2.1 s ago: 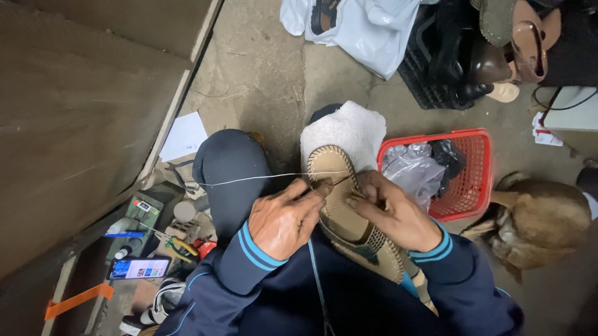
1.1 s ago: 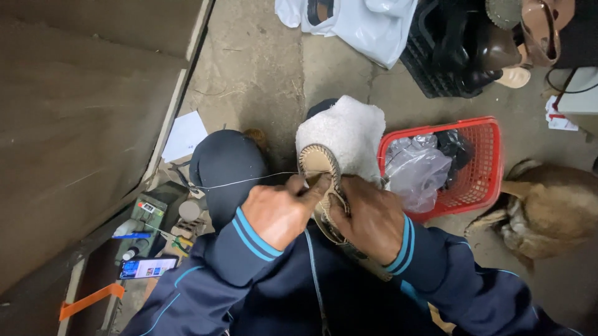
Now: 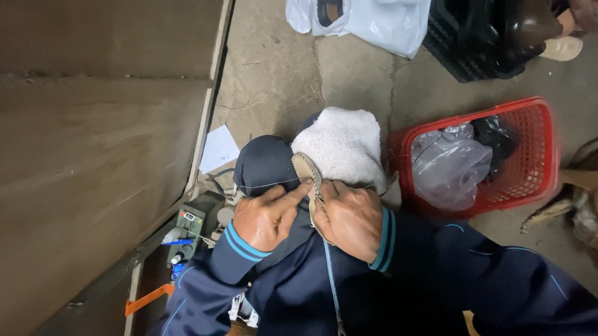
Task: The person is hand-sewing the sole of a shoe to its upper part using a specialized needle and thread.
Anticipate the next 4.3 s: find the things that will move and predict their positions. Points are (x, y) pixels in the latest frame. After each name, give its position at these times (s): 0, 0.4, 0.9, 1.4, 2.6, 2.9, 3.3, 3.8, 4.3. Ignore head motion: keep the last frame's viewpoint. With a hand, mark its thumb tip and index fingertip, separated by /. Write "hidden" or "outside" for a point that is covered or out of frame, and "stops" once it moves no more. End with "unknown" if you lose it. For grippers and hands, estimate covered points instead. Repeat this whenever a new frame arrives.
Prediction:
tan flip-flop sandal with woven strap: (316, 201) (317, 208) (317, 230) (322, 231) (325, 231) (327, 231) (322, 233) (321, 234) (328, 229)
sewing awl: hidden hidden (284, 186) (291, 191) (280, 198) (245, 200) (269, 203) (290, 201) (278, 219)
white sewing thread: (271, 184) (271, 184) (307, 183) (312, 191) (288, 194) (275, 192) (285, 196) (291, 198) (290, 204)
left hand: (291, 202)/(310, 188) (299, 201)/(311, 192) (279, 192)/(290, 183) (291, 197)/(297, 195) (295, 201)/(264, 208) (265, 208)/(236, 215) (265, 203)/(268, 221) (291, 206)/(291, 200) (281, 220)/(269, 247)
right hand: (317, 205)/(327, 199) (315, 206)/(327, 194) (345, 166)/(343, 156) (338, 206)/(329, 210) (323, 190)/(307, 164) (316, 190)/(302, 165) (341, 209)/(330, 212) (307, 220)/(308, 180) (325, 203)/(326, 195)

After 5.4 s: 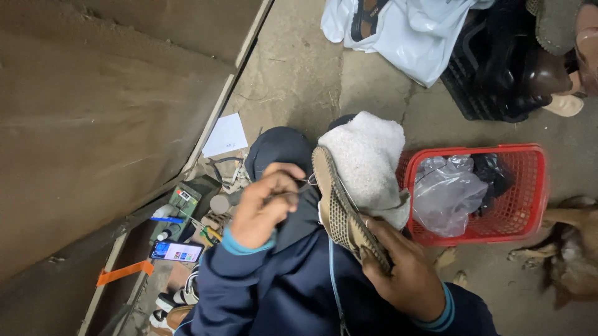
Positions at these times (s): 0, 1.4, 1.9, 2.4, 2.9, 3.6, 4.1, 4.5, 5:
tan flip-flop sandal with woven strap: (346, 213) (335, 219) (344, 218) (341, 218) (395, 203) (402, 188) (389, 185) (417, 178) (424, 177)
sewing awl: (299, 189) (309, 191) (319, 192) (312, 198) (335, 209) (359, 173) (349, 172) (339, 184) (322, 172)
white sewing thread: (309, 180) (347, 175) (282, 178) (283, 178) (283, 189) (391, 165) stops
left hand: (292, 199)/(294, 206) (303, 193)/(314, 182) (313, 188)/(320, 191) (309, 195)/(318, 185) (333, 206)/(341, 185) (371, 176)/(346, 184) (367, 175)/(341, 183) (351, 185)/(346, 179) (314, 201)/(316, 173)
right hand: (364, 255)/(362, 217) (397, 174)/(391, 179) (387, 177)/(384, 201) (386, 221)/(379, 224) (446, 231)/(431, 215) (402, 205)/(435, 188) (383, 202)/(398, 190) (403, 193)/(413, 177) (415, 190)/(440, 160)

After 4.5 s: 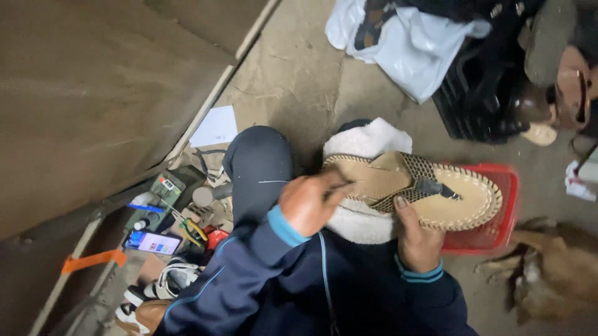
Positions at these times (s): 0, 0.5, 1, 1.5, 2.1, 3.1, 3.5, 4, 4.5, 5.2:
tan flip-flop sandal with woven strap: (411, 187) (418, 186) (422, 186) (419, 189) (360, 218) (350, 208) (324, 234) (316, 238) (325, 228) (324, 228)
sewing awl: (336, 187) (324, 173) (360, 170) (362, 168) hidden hidden hidden hidden hidden hidden
white sewing thread: (274, 182) (274, 182) (274, 182) (274, 182) (274, 182) (274, 182) (326, 185) (326, 193) (324, 193) (324, 204)
left hand: (348, 188)/(343, 182) (314, 200)/(317, 173) (347, 193)/(355, 174) (347, 188)/(357, 176) (330, 179)/(346, 171) (328, 176)/(332, 166) (315, 186)/(315, 184) (309, 191)/(309, 195) (313, 184)/(311, 188) (315, 184)/(312, 188)
right hand: (397, 200)/(408, 185) (409, 199)/(434, 171) (403, 200)/(425, 179) (397, 212)/(416, 193) (379, 218)/(377, 191) (376, 207)/(367, 185) (405, 202)/(405, 183) (348, 215)/(345, 208) (362, 210)/(353, 214) (349, 200)/(348, 190)

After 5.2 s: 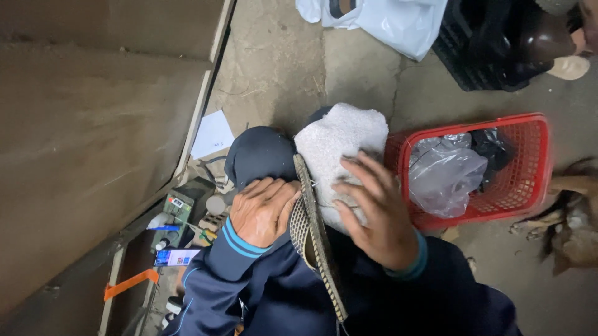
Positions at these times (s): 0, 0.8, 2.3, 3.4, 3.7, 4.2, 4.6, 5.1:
tan flip-flop sandal with woven strap: (314, 237) (310, 239) (304, 231) (317, 227) (323, 230) (336, 225) (335, 227) (327, 228)
sewing awl: hidden hidden (238, 208) (285, 203) (294, 236) (313, 193) (305, 198) (171, 212)
white sewing thread: (322, 201) (313, 211) (266, 187) (284, 195) (286, 205) (303, 176) (310, 186) (243, 194)
left hand: (296, 193)/(298, 195) (294, 199)/(291, 197) (266, 209)/(232, 216) (290, 201)/(280, 214) (300, 213)/(283, 233) (307, 186)/(312, 176) (308, 197)/(311, 193) (185, 210)/(184, 211)
right hand: (337, 202)/(333, 193) (333, 242)/(337, 241) (321, 184)/(317, 171) (313, 231)/(313, 186) (324, 232)/(315, 196) (352, 222)/(340, 192) (349, 224)/(338, 194) (371, 196)/(368, 204)

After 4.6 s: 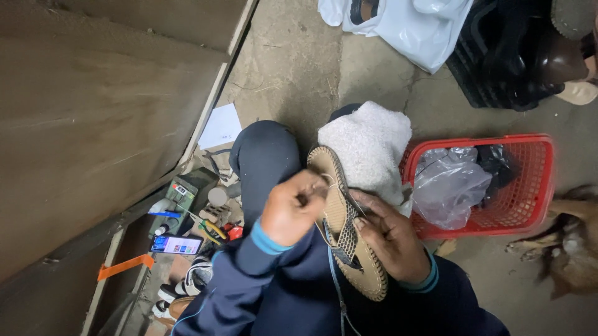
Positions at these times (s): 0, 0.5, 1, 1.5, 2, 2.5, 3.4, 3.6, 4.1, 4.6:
tan flip-flop sandal with woven strap: (344, 224) (336, 225) (336, 224) (339, 224) (338, 224) (395, 198) (394, 196) (395, 196) (396, 195) (330, 232)
sewing awl: (316, 193) (182, 195) (308, 207) (311, 212) (312, 209) (288, 174) (348, 181) (350, 180) (346, 177) hidden
white sewing thread: (327, 179) (260, 181) (261, 181) (260, 176) (264, 179) (295, 185) stops
left hand: (318, 193)/(322, 189) (196, 195)/(194, 195) (305, 203)/(318, 186) (306, 208)/(322, 188) (306, 205)/(321, 187) (288, 192)/(291, 179) (338, 205)/(344, 187) (340, 203)/(346, 186) (333, 200)/(342, 187) (300, 200)/(313, 183)
right hand: (358, 222)/(349, 193) (382, 197)/(377, 205) (383, 251)/(371, 220) (373, 313)/(368, 228) (362, 324)/(358, 242) (454, 212)/(449, 211) (430, 200)/(436, 184) (431, 201)/(436, 184) (383, 217)/(395, 194) (354, 238)/(334, 212)

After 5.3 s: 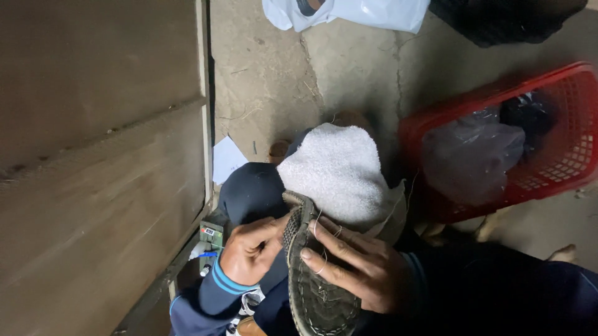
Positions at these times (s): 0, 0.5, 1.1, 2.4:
white sewing thread: (324, 254) (324, 254) (324, 254) (297, 231)
left hand: (283, 235)/(296, 216) (280, 234)/(292, 216) (288, 228)/(297, 218) (282, 241)/(284, 229)
right hand: (327, 284)/(306, 254) (320, 273)/(300, 255) (319, 281)/(296, 259) (309, 235)/(298, 221)

